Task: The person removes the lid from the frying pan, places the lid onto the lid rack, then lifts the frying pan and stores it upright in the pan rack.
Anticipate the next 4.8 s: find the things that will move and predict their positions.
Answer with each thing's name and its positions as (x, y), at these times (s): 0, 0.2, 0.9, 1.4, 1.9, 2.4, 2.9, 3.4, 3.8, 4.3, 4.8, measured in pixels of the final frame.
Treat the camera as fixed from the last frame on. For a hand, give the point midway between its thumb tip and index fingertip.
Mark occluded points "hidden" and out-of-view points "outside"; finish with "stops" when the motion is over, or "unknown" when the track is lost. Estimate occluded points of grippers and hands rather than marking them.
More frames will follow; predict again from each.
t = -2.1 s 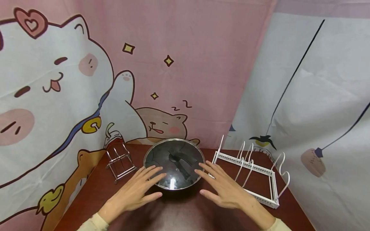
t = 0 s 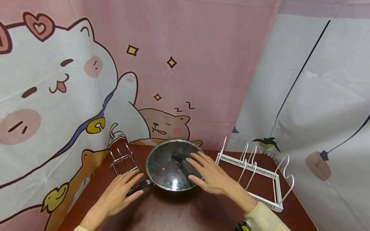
right hand: (192, 168) (191, 167) (188, 162) (187, 160) (186, 158) (185, 157) (184, 156) (184, 157) stops

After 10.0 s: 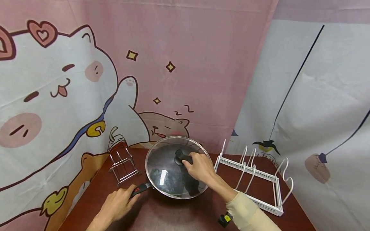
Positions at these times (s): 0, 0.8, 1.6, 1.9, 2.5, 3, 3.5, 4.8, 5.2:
glass lid with black handle: (177, 167) (173, 163) (174, 160) (174, 159) stops
right hand: (190, 161) (188, 156) (190, 154) stops

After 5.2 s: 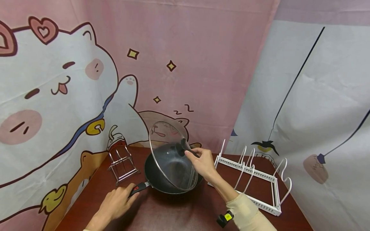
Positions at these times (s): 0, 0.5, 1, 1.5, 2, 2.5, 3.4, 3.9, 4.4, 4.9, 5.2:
glass lid with black handle: (173, 156) (174, 155) (174, 155) (175, 154) (175, 153) (176, 152) (178, 151) (179, 150) (180, 148) stops

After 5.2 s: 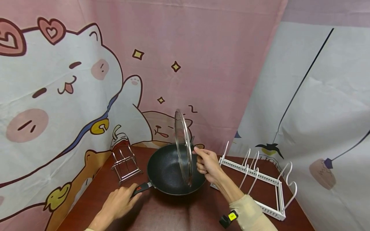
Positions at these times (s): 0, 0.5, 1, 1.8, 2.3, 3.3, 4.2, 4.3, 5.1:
glass lid with black handle: (184, 148) (184, 148) (185, 147) (185, 147) (183, 146) (181, 146) (178, 146) stops
left hand: (143, 194) (143, 194) (143, 194) (143, 194) (143, 194) (143, 194) (143, 192) (143, 191) (134, 179)
right hand: (197, 151) (199, 152) (200, 152) (197, 153) (196, 153) (193, 152) (190, 153) stops

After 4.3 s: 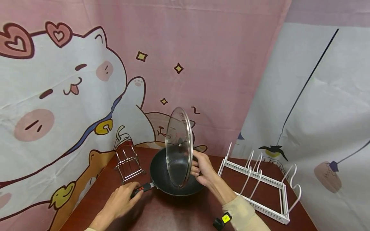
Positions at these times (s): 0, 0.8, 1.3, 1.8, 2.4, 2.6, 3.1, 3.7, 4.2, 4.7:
glass lid with black handle: (179, 147) (178, 148) (176, 148) (175, 149) (175, 150) (174, 149) (173, 150) stops
left hand: (145, 191) (137, 179) (130, 173) (125, 166) (122, 162) (121, 161) (120, 160) (122, 160) (125, 162) (126, 163)
right hand: (191, 153) (189, 153) (188, 154) (187, 154) (187, 154) (186, 154) (185, 155) stops

